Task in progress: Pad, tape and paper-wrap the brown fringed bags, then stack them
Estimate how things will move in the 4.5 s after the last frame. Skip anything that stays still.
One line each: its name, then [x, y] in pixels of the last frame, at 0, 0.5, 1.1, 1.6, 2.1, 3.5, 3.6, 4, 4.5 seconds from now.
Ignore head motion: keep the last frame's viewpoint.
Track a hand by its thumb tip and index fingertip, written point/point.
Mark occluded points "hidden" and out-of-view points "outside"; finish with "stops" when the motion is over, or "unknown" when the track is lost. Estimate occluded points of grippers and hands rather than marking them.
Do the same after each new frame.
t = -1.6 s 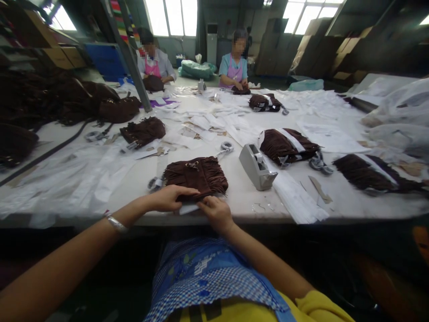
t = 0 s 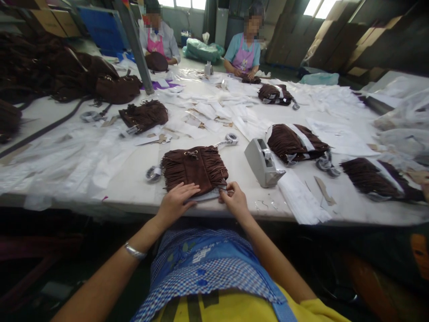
white padding sheet: [205, 196] [195, 197] [194, 192] [195, 190] [197, 187] [208, 190] [209, 190] [207, 190] hidden
left hand: [197, 203]/[201, 190] [180, 192]/[191, 183] [171, 185]/[185, 177] [173, 184]/[182, 175] [173, 178]/[183, 171] [198, 196]/[204, 189] [198, 195]/[204, 189] [197, 196]/[203, 194] [195, 208]/[206, 201]
right hand: [222, 191]/[227, 190] [213, 196]/[207, 194] [211, 192]/[206, 190] [207, 191]/[203, 191] [208, 191]/[205, 190] [218, 190]/[210, 184] [218, 186]/[210, 179] [213, 184]/[212, 184] [216, 201]/[209, 195]

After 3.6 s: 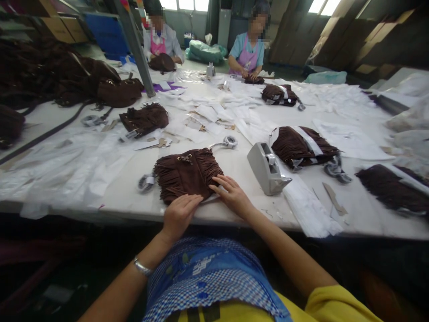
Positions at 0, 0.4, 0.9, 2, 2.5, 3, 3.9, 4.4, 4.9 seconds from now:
brown fringed bag: [188, 177] [189, 176] [195, 183] [195, 179] [199, 183] stops
white padding sheet: [208, 200] [207, 200] hidden [201, 208] stops
left hand: [197, 204]/[203, 198] [197, 205]/[203, 204] [194, 219]/[206, 211] [200, 208]/[209, 201] [189, 158]/[195, 168] unknown
right hand: [219, 194]/[210, 188] [214, 193]/[213, 192] [216, 212]/[209, 205] [194, 178]/[192, 175] [214, 163]/[209, 162] [205, 169]/[197, 162] [197, 174]/[201, 178] [196, 177]/[199, 182] [202, 168]/[202, 173]

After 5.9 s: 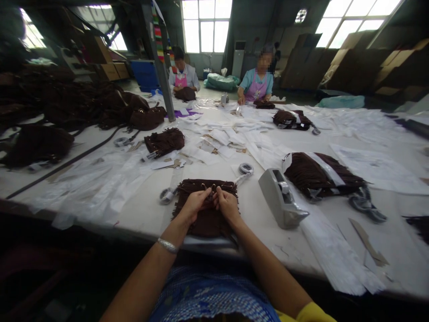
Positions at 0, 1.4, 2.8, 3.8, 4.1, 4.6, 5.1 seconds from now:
brown fringed bag: [207, 208] [204, 211] [203, 209] [203, 213] stops
small white wrapping paper: hidden hidden hidden [236, 170] [225, 207] [202, 201] [208, 205]
left hand: [211, 188]/[212, 194] [210, 196]/[213, 195] [208, 196]/[212, 197] [208, 196]/[213, 198] [206, 197]/[212, 202] [210, 199]/[214, 208] [195, 202]/[196, 207]
right hand: [218, 186]/[214, 200] [228, 163]/[225, 155] [229, 150]/[228, 150] [230, 163]/[232, 160] [226, 205]/[228, 207] [209, 193]/[211, 204] [208, 199]/[208, 202]

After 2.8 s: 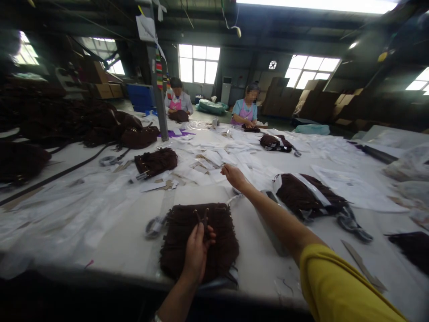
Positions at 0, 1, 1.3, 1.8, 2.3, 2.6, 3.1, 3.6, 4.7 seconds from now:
small white wrapping paper: hidden [233, 194] [224, 238] [198, 231] [205, 236] [206, 236] [201, 234] [200, 236] [203, 232]
left hand: [205, 226]/[208, 225] [206, 225]/[210, 227] [204, 227]/[210, 231] [208, 229]/[212, 239] [191, 234]/[191, 239] [202, 227]/[203, 232] [204, 231]/[200, 226] [201, 233]/[199, 228] [205, 242]/[208, 236]
right hand: [224, 173]/[222, 172] [226, 187]/[228, 184] [225, 235]/[227, 237] [207, 221]/[208, 235] [205, 229]/[205, 232] [207, 228]/[204, 230] [212, 228]/[207, 233] [201, 234]/[207, 239] [202, 229]/[208, 236]

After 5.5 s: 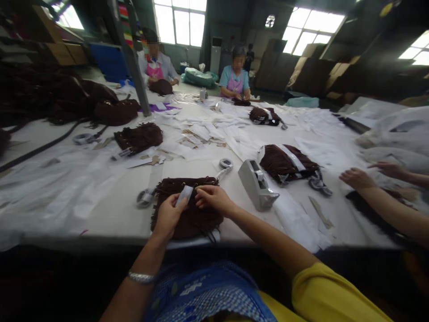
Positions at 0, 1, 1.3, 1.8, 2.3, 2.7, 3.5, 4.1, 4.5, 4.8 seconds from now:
piece of clear tape: hidden [274, 195] [274, 194] [259, 211] [185, 192] [184, 195] hidden hidden hidden hidden
piece of clear tape: hidden hidden hidden hidden hidden hidden hidden [278, 192] [273, 203] [221, 206]
right hand: [198, 190]/[197, 191] [282, 195]/[278, 194] [283, 195]/[280, 194] [260, 207]/[259, 210] [182, 190]/[191, 197] [184, 193]/[192, 199] [219, 188]/[217, 186] [284, 191]/[282, 192] [274, 204]/[275, 208] [224, 204]/[223, 209]

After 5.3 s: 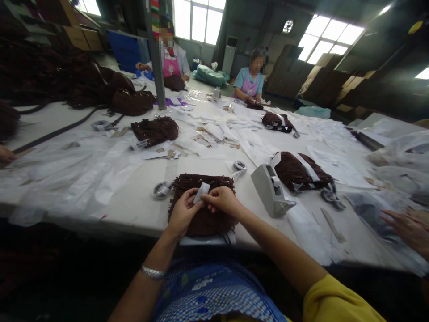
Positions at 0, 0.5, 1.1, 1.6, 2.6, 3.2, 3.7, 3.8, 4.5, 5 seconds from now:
right hand: [200, 197]/[208, 204] [208, 198]/[206, 204] [208, 197]/[207, 195] [202, 196]/[200, 180] [201, 196]/[204, 179] [208, 199]/[205, 179] [198, 194]/[199, 175] [198, 193]/[201, 176] [203, 198]/[205, 178] [209, 196]/[210, 175]

